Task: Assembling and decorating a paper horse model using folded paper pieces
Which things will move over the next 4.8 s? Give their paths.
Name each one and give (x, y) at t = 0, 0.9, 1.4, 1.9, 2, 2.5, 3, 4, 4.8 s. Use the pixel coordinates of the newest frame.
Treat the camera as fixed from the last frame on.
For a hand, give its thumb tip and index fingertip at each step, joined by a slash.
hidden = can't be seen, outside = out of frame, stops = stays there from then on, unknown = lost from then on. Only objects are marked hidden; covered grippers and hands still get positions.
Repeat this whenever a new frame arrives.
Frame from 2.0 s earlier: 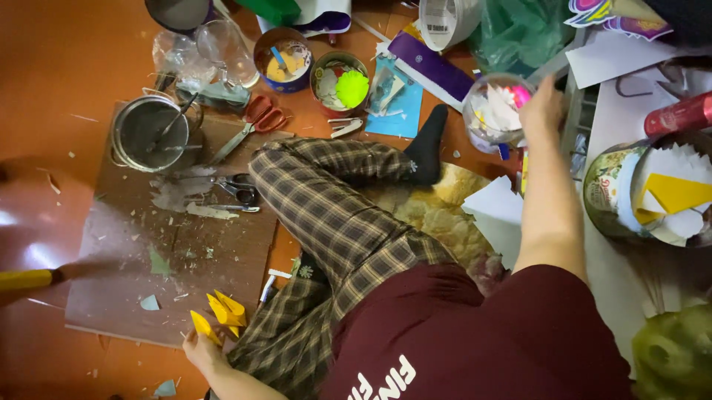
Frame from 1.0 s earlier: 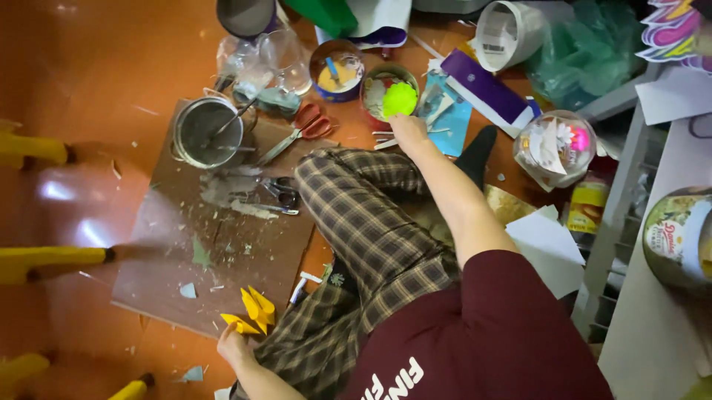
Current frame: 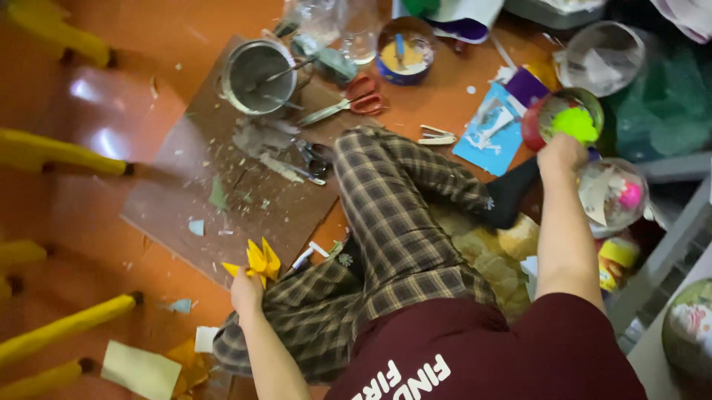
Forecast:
red round tin of green flowers: (563, 121) (527, 133) stops
yellow paper horse: (44, 122) (44, 122) (44, 122) (44, 122) (44, 122) outside outside (57, 120) (16, 172)
folded yellow paper ear: (235, 270) (232, 256) (219, 278) (200, 266) (200, 266) (199, 262) (202, 262) (191, 269) (199, 265)
folded yellow paper ear: (254, 262) (247, 256) (231, 267) (210, 264) (209, 264) (207, 260) (210, 260) (200, 267) (212, 259)
thin glue spreading stick: (280, 73) (280, 73) (280, 73) (280, 73) (280, 73) (280, 73) (280, 73) hidden (274, 119)
small clear bag of white paper strips: (493, 122) (462, 100) (475, 116) hidden hidden hidden hidden (441, 132) (441, 132)
left hand: (255, 272)/(250, 266) (262, 271)/(256, 265) (255, 275)/(247, 274) (226, 263)/(225, 262) (227, 261)/(224, 261) (223, 260)/(225, 262) (224, 257)/(226, 259) (212, 258)/(212, 261) (214, 260)/(214, 255)
right hand: (558, 147)/(557, 144) (454, 108)/(446, 108) (444, 118)/(446, 114) (374, 124)/(368, 114) (313, 133)/(315, 126) (43, 154)/(10, 104) (35, 160)/(15, 136) (203, 165)/(214, 152) (300, 120)/(292, 115)

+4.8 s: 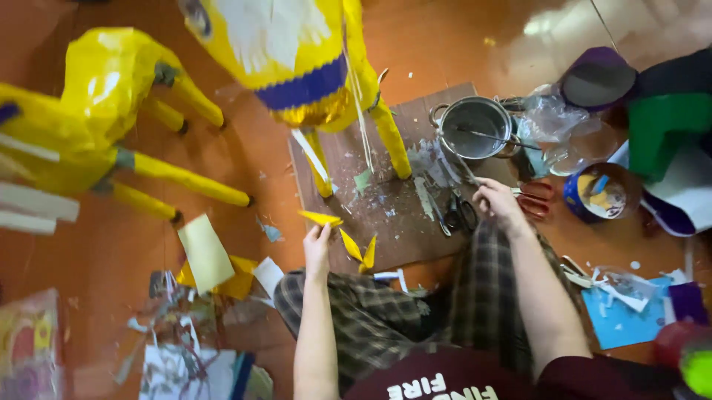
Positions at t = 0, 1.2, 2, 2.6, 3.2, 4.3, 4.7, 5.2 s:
folded yellow paper ear: (316, 218) (317, 213) (307, 214) (320, 209) (378, 225) outside outside outside
folded yellow paper ear: (327, 221) (329, 209) (319, 215) (334, 208) (380, 217) outside outside outside
thin glue spreading stick: (469, 173) (412, 242) (381, 241) (399, 225) (428, 214) (494, 179) stops
left hand: (329, 224)/(330, 220) (326, 232)/(335, 230) (319, 231)/(327, 235) (336, 233)/(342, 238) (384, 253)/(382, 255) outside outside outside
right hand: (481, 187)/(475, 178) (432, 253)/(427, 244) (418, 260)/(412, 251) (429, 244)/(422, 234) (417, 236)/(406, 225) outside outside outside

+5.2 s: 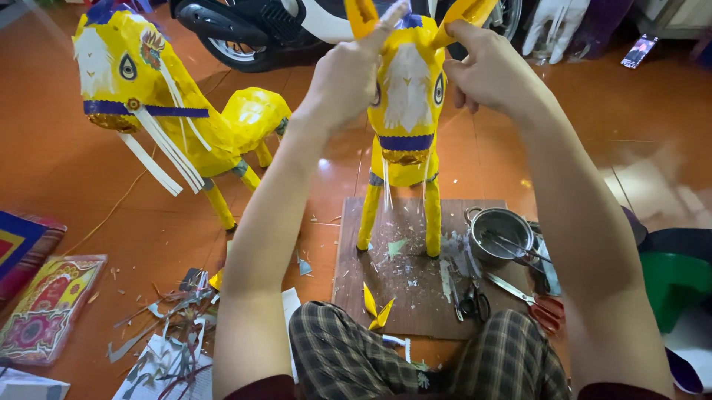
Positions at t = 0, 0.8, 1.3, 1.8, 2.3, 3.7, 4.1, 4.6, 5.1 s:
folded yellow paper ear: (362, 18) (363, 20) (362, 17) (364, 27) (358, 20) (361, 13) (393, 39) hidden hidden
folded yellow paper ear: (465, 16) (464, 22) (457, 22) (437, 25) (442, 25) (459, 52) (455, 46) hidden hidden
left hand: (372, 72)/(398, 6) (384, 67)/(408, 16) (391, 70)/(413, 20) (389, 62)/(384, 12) (387, 48)/(385, 11) (440, 0)/(428, 9) (382, 35)/(365, 16) (441, 352)/(448, 344) outside
right hand: (452, 68)/(438, 50) (450, 74)/(440, 54) (460, 75)/(439, 64) (443, 71)/(444, 55) (456, 66)/(434, 48) (453, 68)/(448, 22) (507, 188)/(510, 169) (570, 393)/outside outside

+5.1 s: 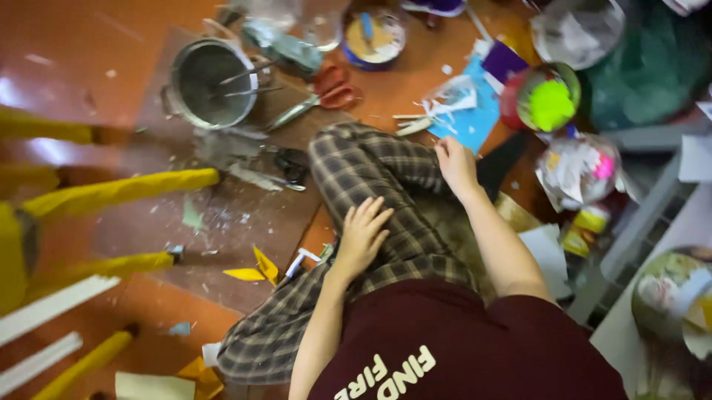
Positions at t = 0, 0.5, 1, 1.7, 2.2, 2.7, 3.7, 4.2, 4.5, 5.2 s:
neon green paper flower: hidden (548, 101) (552, 96) (383, 209) (369, 205) (377, 206) (274, 228) (270, 247) (262, 250) (271, 228)
small pink paper flower: (604, 166) (604, 166) (604, 166) (604, 166) (596, 153) (522, 166) (277, 211) (266, 237) (268, 230) (282, 198)
small pink paper flower: hidden hidden hidden hidden hidden hidden (296, 194) (285, 224) (289, 218) (295, 217)
left hand: (387, 232)/(392, 210) (385, 230)/(391, 208) (386, 230)/(392, 206) (379, 215)/(371, 209) (370, 206)/(364, 198) (375, 211)/(374, 196) (277, 238)/(271, 222) (277, 241)/(271, 239) (267, 247)/(262, 244) (283, 233)/(281, 229)
right hand: (438, 149)/(438, 147) (558, 107)/(565, 103) (570, 102)/(571, 101) (408, 209)/(401, 188) (591, 163)/(596, 167) (585, 180)/(601, 177) (293, 205)/(288, 203) (284, 241)/(273, 230) (278, 224)/(278, 223) (285, 191)/(290, 186)

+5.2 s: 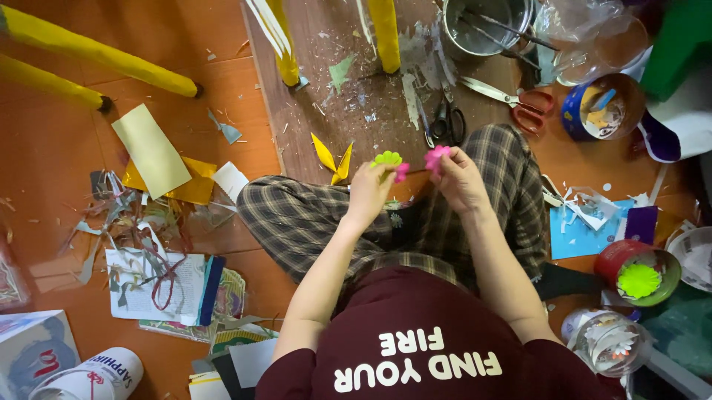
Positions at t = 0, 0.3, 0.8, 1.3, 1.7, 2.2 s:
thin glue spreading stick: (503, 47) (503, 47) (472, 36) (463, 69) (416, 160) (407, 183)
neon green paper flower: (387, 162) (391, 158) (382, 160) (368, 167) (355, 138) (350, 138)
small pink paper flower: (437, 159) (455, 111) (466, 97) (474, 86) hidden hidden
left hand: (393, 176)/(395, 172) (394, 177)/(400, 164) (380, 171)/(390, 159) (367, 166)/(362, 152) (339, 134)/(342, 124) (334, 135)/(343, 127)
right hand: (440, 154)/(445, 155) (442, 126)/(452, 116) (494, 72)/(493, 57) (466, 86)/(466, 80) (444, 173)/(435, 158) (435, 193)/(424, 179)

